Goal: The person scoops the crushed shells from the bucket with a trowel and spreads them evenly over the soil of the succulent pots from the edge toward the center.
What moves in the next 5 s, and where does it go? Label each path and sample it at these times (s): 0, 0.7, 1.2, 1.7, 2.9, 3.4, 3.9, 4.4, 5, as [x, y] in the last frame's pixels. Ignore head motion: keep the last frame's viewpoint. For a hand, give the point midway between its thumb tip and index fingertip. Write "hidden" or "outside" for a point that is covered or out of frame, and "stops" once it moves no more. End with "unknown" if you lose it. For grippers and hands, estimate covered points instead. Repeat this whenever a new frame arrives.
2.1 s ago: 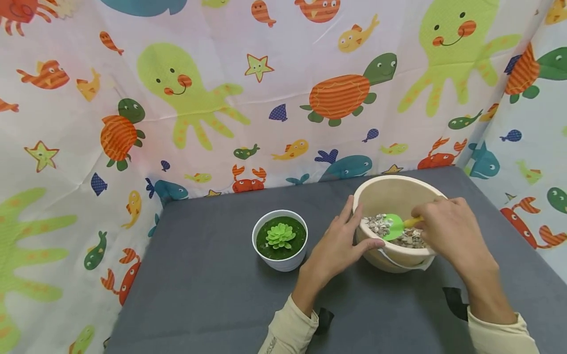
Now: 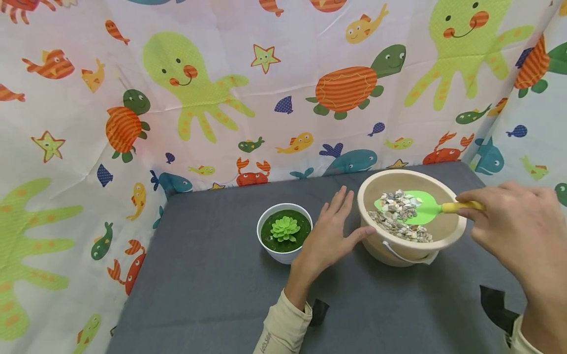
green trowel with yellow handle: [439, 208] [408, 206] [390, 204] [372, 202] [337, 205] [325, 207] [310, 210] [297, 215] [285, 216]
left hand: [363, 209] [347, 207] unknown
right hand: [462, 204] [428, 202] [407, 201] [388, 199] [352, 200] [339, 202] [323, 205] [307, 210] [294, 208]

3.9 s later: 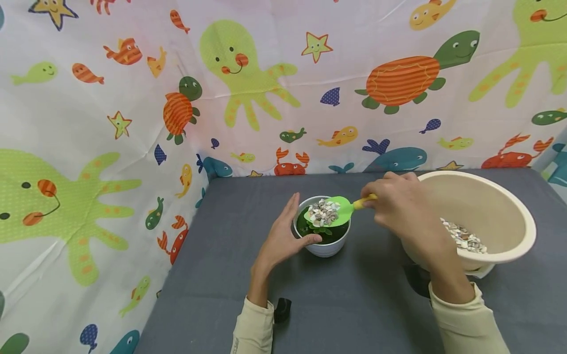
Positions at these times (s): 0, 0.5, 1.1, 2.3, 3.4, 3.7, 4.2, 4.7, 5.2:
green trowel with yellow handle: [352, 206] [337, 210] [325, 210] [322, 204] [335, 203] [347, 198] [395, 185] [515, 196] [477, 214]
left hand: [312, 212] [308, 218] [312, 226] [317, 233] [319, 233] [321, 236] [325, 241] [352, 220] [429, 221]
right hand: [366, 202] [348, 206] [335, 202] [334, 195] [352, 195] [368, 192] [419, 180] [545, 195] [492, 218]

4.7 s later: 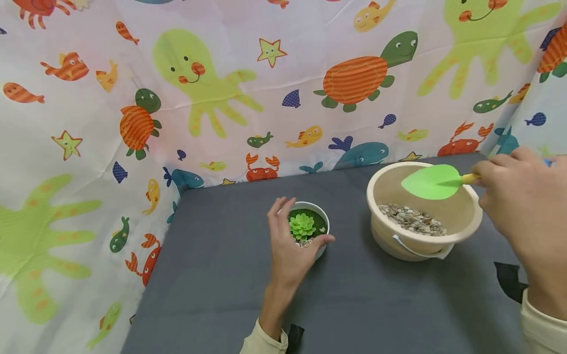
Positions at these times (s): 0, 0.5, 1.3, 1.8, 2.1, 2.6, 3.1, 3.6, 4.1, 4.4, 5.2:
green trowel with yellow handle: [459, 181] [432, 200] [422, 210] [427, 203] [438, 201] [448, 201] [467, 196] [454, 196] [430, 193] [416, 193] [383, 197]
left hand: [317, 218] [389, 212] [390, 214] [390, 214] [391, 214] [390, 214] [385, 212] [371, 206] [360, 204] [351, 205] [315, 210]
right hand: [483, 177] [445, 203] [428, 205] [439, 203] [453, 200] [468, 198] [492, 192] [481, 192] [453, 188] [436, 188] [399, 192]

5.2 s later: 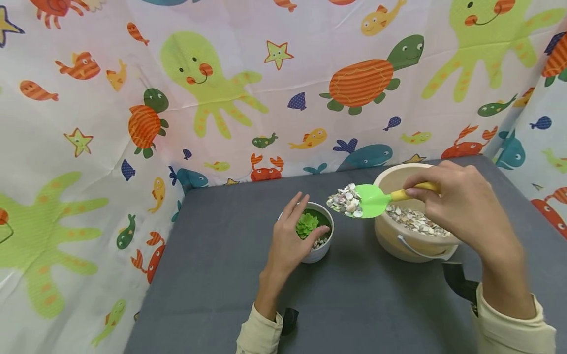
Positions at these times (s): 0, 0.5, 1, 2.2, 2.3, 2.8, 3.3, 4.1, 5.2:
green trowel with yellow handle: [389, 198] [371, 202] [345, 207] [308, 214] [307, 214] [309, 207] [311, 206] [414, 180] [424, 205]
left hand: [320, 210] [305, 215] [298, 223] [294, 230] [293, 230] [298, 233] [296, 240] [305, 237] [402, 216]
right hand: [405, 193] [386, 194] [360, 200] [319, 206] [319, 205] [324, 201] [326, 198] [434, 172] [432, 206]

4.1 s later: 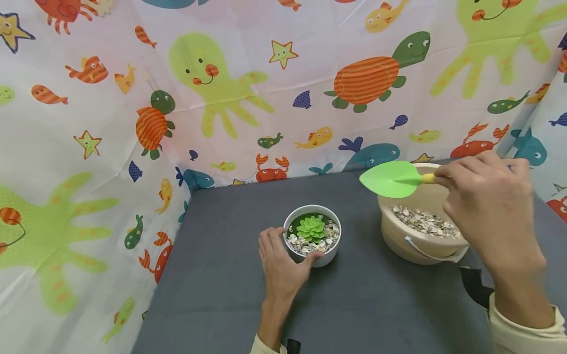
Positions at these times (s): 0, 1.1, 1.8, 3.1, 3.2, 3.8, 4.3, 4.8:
green trowel with yellow handle: [420, 179] [432, 205] [442, 204] [471, 200] [470, 199] [437, 195] [410, 197] [388, 196]
left hand: [309, 238] [409, 217] [408, 216] [402, 212] [399, 211] [363, 206] [336, 208] [314, 210]
right hand: [441, 171] [440, 206] [457, 203] [500, 198] [500, 197] [461, 193] [433, 193] [406, 192]

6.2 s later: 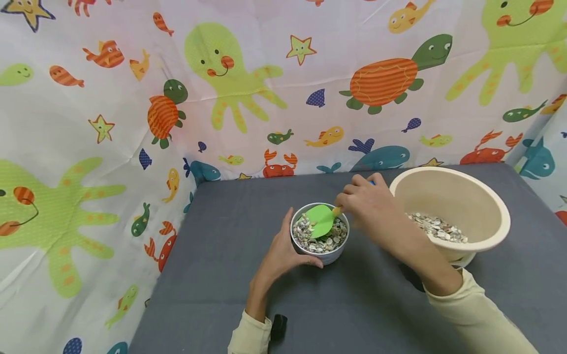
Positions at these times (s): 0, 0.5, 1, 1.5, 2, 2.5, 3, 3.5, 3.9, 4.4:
green trowel with yellow handle: [332, 214] [323, 208] [330, 206] [401, 189] [478, 194] [459, 217] [449, 211] [436, 210] [443, 212] [465, 204]
left hand: [308, 231] [314, 235] [313, 240] [308, 240] [312, 243] [395, 215] [420, 220] stops
right hand: [345, 210] [338, 199] [348, 199] [422, 184] [502, 192] [473, 209] [460, 208] [440, 205] [453, 205] [486, 198]

